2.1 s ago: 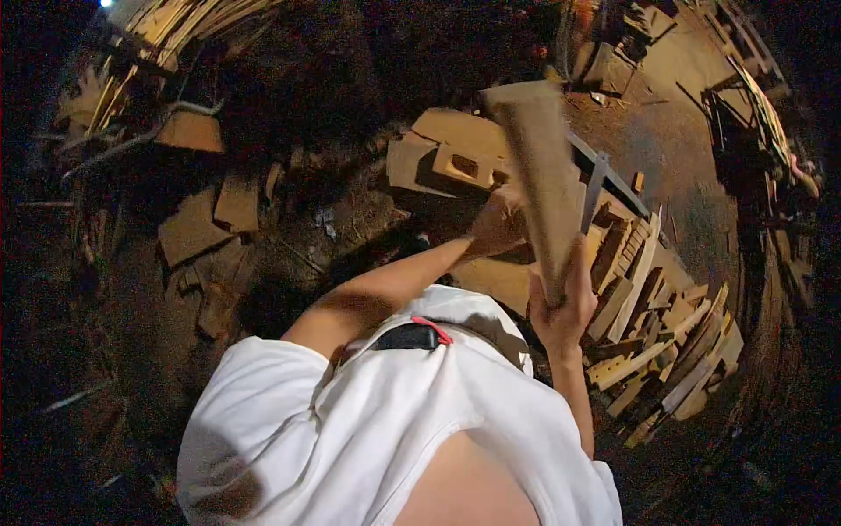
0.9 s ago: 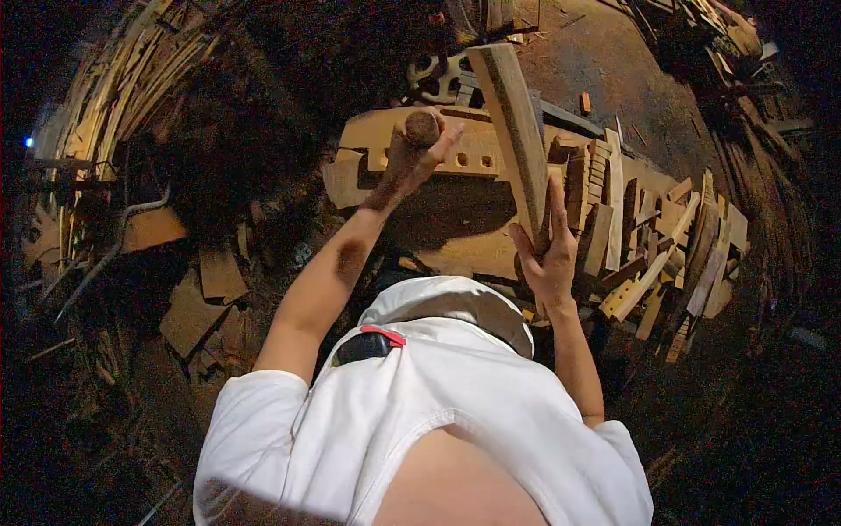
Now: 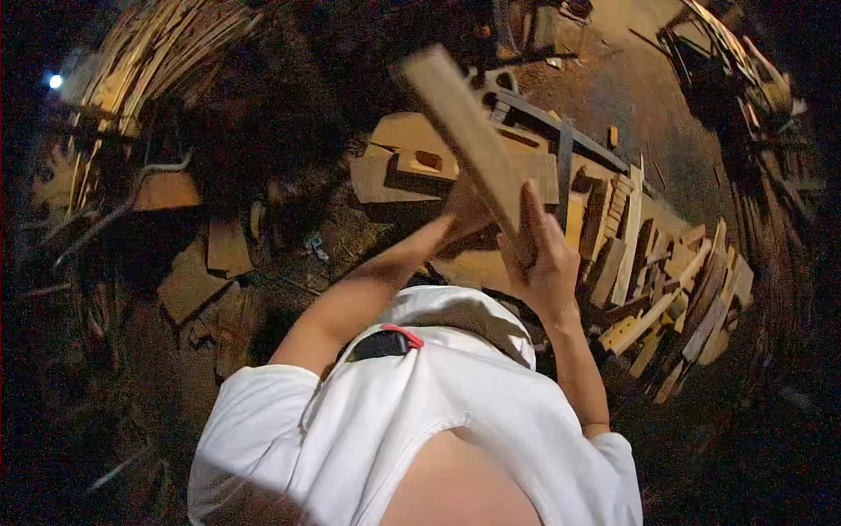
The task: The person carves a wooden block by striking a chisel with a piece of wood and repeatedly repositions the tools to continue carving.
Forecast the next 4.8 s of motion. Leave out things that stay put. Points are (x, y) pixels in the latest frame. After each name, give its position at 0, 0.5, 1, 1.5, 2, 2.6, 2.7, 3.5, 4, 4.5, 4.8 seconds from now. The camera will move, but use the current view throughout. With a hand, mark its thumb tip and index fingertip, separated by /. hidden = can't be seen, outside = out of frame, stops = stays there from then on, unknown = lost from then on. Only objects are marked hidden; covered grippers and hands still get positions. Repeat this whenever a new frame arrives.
wooden-handled chisel: (496, 183) (510, 215) (436, 128) (412, 159) (405, 156) (412, 116) (396, 84) (414, 109) (400, 114) (406, 104) (408, 109)
long wooden striking stick: (489, 171) (542, 187) (555, 202) (541, 208) (531, 221) (543, 233) (551, 232) (528, 247) (491, 229) (500, 206) (502, 210)
left hand: (511, 193)/(508, 173) (518, 209)/(510, 195) (453, 137)/(450, 124) (428, 174)/(431, 151) (424, 172)/(429, 177) (428, 137)/(422, 114) (431, 93)/(420, 91) (421, 102)/(415, 98) (421, 114)/(413, 102) (422, 80)/(417, 99) (415, 97)/(416, 97)
right hand: (512, 237)/(541, 187) (524, 252)/(562, 208) (539, 256)/(582, 220) (515, 265)/(566, 235) (499, 274)/(551, 256) (496, 277)/(549, 267) (508, 277)/(560, 266) (479, 281)/(531, 280) (452, 285)/(499, 261) (463, 252)/(515, 239) (466, 259)/(516, 244)

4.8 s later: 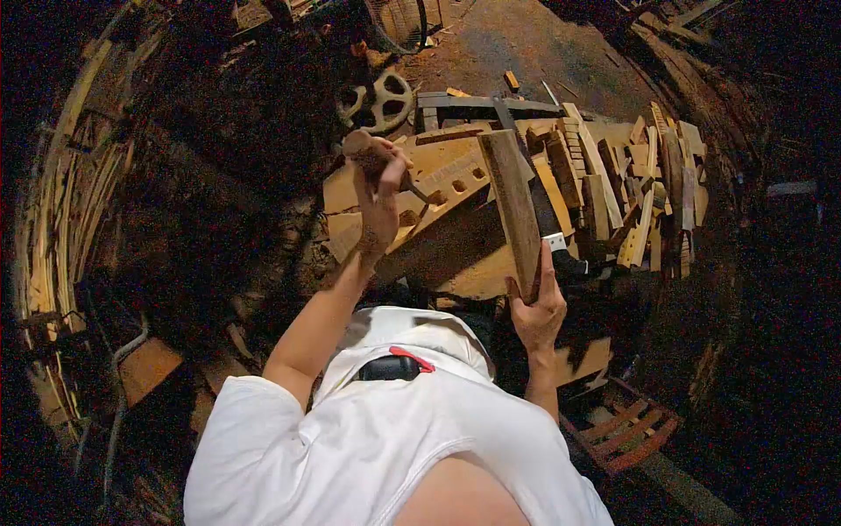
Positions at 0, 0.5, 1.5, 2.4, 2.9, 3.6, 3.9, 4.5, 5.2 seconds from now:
wooden-handled chisel: (385, 168) (390, 189) (392, 197) (399, 190) (408, 180) (418, 176) (411, 182) (372, 207) (400, 201)
long wooden striking stick: (516, 217) (514, 220) (492, 229) (502, 204) (461, 159) (456, 134) (423, 143) (505, 181) (508, 184)
left hand: (388, 153)/(384, 152) (417, 199)/(403, 200) (411, 210)/(410, 197) (422, 215)/(420, 193) (452, 185)/(444, 173) (439, 165)/(442, 167) (407, 180)/(432, 189) (393, 198)/(393, 199) (438, 201)/(427, 193)
right hand: (509, 278)/(547, 240) (506, 279)/(544, 242) (492, 289)/(525, 249) (504, 275)/(539, 223) (474, 245)/(515, 181) (478, 256)/(525, 181) (462, 257)/(494, 182) (503, 250)/(534, 195) (505, 261)/(542, 206)

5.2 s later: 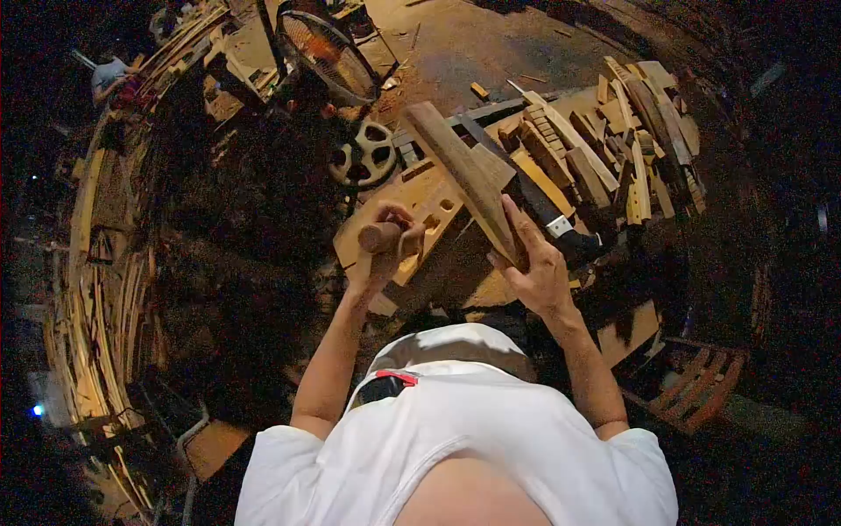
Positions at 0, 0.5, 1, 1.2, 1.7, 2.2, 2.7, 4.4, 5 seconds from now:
wooden-handled chisel: (388, 235) (368, 239) (350, 244) (360, 236) (380, 225) (370, 234) (361, 243) hidden hidden
long wooden striking stick: (473, 188) (393, 213) (458, 202) (461, 200) (458, 194) (398, 195) (456, 197) (397, 262) (384, 293)
left hand: (420, 225)/(409, 221) (406, 223)/(420, 216) (359, 232)/(354, 230) (374, 221)/(373, 220) (417, 218)/(407, 208) (407, 210)/(428, 212) (389, 226)/(384, 220) (432, 239)/(432, 221) (415, 255)/(413, 251)
right hand: (497, 257)/(509, 196) (453, 277)/(448, 210) (482, 265)/(489, 204) (489, 264)/(496, 204) (486, 264)/(495, 203) (453, 260)/(448, 194) (485, 259)/(488, 200) (450, 292)/(420, 247) (438, 312)/(405, 271)

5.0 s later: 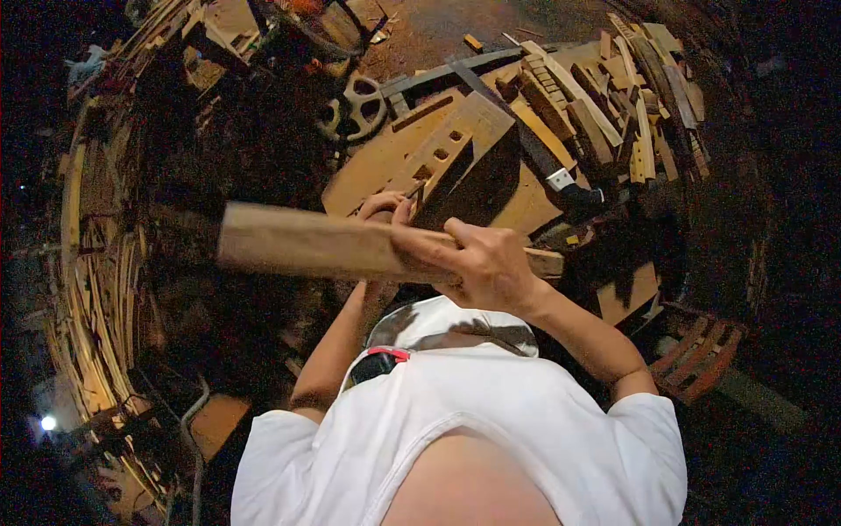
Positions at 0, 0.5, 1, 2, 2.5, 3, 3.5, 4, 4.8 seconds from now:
wooden-handled chisel: hidden (348, 202) (364, 172) (358, 189) (333, 158) (359, 142) (366, 129) (415, 113) (478, 172)
long wooden striking stick: (374, 250) (481, 150) (480, 155) (393, 113) (454, 170) (504, 162) (505, 160) (508, 150) (528, 146)
left hand: (408, 208)/(406, 204) (354, 185)/(356, 180) (405, 158)/(396, 159) (406, 188)/(396, 164) (374, 143)/(374, 144) (388, 141)/(375, 130) (384, 113)/(382, 117) (433, 111)/(428, 116) (506, 171)/(493, 159)
right hand: (434, 270)/(397, 225) (494, 213)/(507, 152) (508, 220)/(513, 154) (442, 192)/(437, 119) (474, 211)/(471, 162) (513, 212)/(525, 161) (519, 212)/(531, 161) (514, 212)/(533, 153) (524, 221)/(562, 164)

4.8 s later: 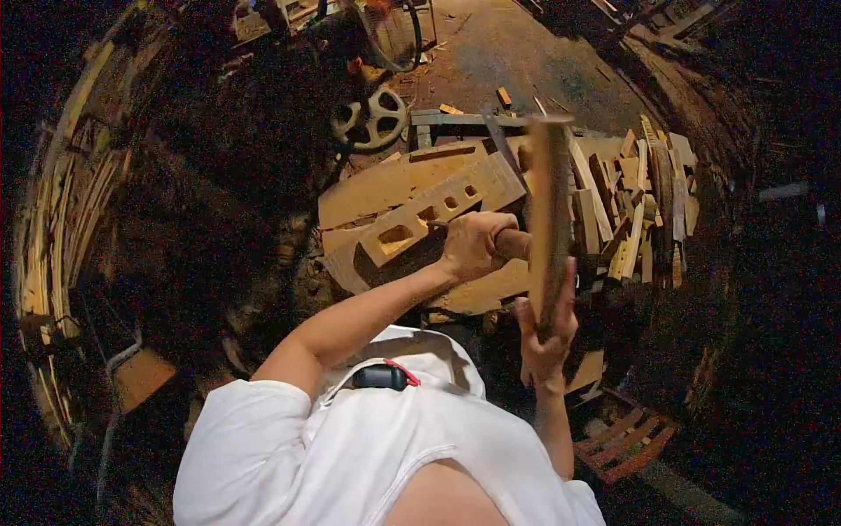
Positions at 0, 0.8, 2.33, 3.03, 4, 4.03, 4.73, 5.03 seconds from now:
wooden-handled chisel: (493, 239) (440, 168) (470, 230) (475, 220) (405, 180) (405, 181) (369, 202) (369, 209)
long wooden striking stick: (549, 237) (562, 242) (499, 225) (547, 242) (540, 252) (541, 253) (528, 241) (514, 234)
left hand: (517, 247)/(510, 233) (476, 174)/(464, 183) (490, 236)/(487, 225) (497, 225)/(482, 221) (412, 188)/(411, 178) (416, 197)/(414, 183) (373, 162)/(371, 176) (374, 169)/(373, 187)
right hand: (523, 299)/(572, 261) (533, 290)/(586, 266) (480, 302)/(524, 257) (503, 305)/(557, 271) (516, 313)/(563, 281) (517, 315)/(565, 285) (508, 307)/(554, 271) (500, 300)/(546, 263)

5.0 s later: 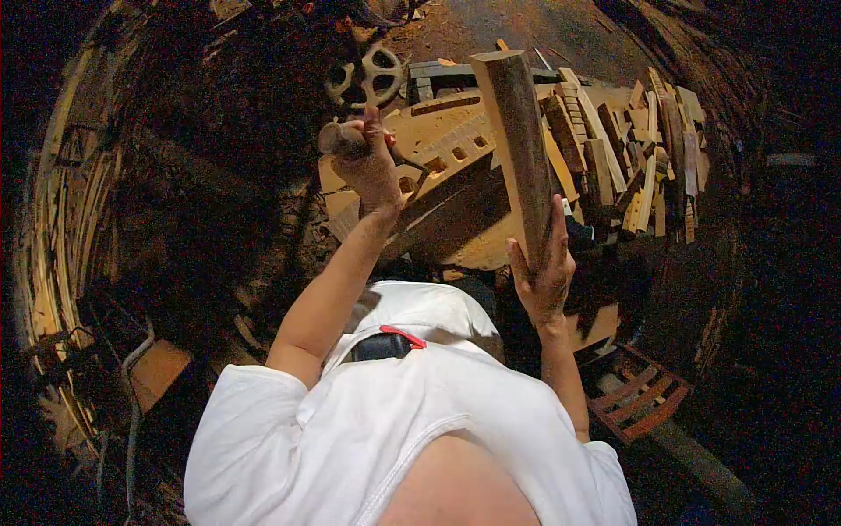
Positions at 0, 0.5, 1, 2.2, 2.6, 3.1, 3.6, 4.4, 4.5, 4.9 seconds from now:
wooden-handled chisel: (368, 147) (371, 157) hidden (361, 184) (355, 143) (355, 138) (378, 128) (502, 169) (505, 165) (495, 147)
long wooden striking stick: (524, 168) (515, 165) (392, 206) (486, 174) (481, 185) (482, 184) (478, 181) (462, 144) (461, 145) (541, 177)
left hand: (371, 106)/(372, 126) (390, 128)/(384, 134) (430, 178)/(427, 170) (362, 167)/(363, 163) (376, 145)/(367, 130) (381, 143)/(369, 118) (412, 114)/(409, 129) (528, 169)/(514, 156) (527, 166)/(514, 153) (516, 148)/(506, 135)
right hand: (512, 241)/(559, 199) (506, 237)/(550, 193) (451, 253)/(436, 191) (500, 226)/(511, 170) (488, 232)/(502, 181) (485, 229)/(501, 181) (486, 230)/(501, 181) (493, 224)/(505, 199) (492, 225)/(505, 200) (524, 205)/(543, 162)

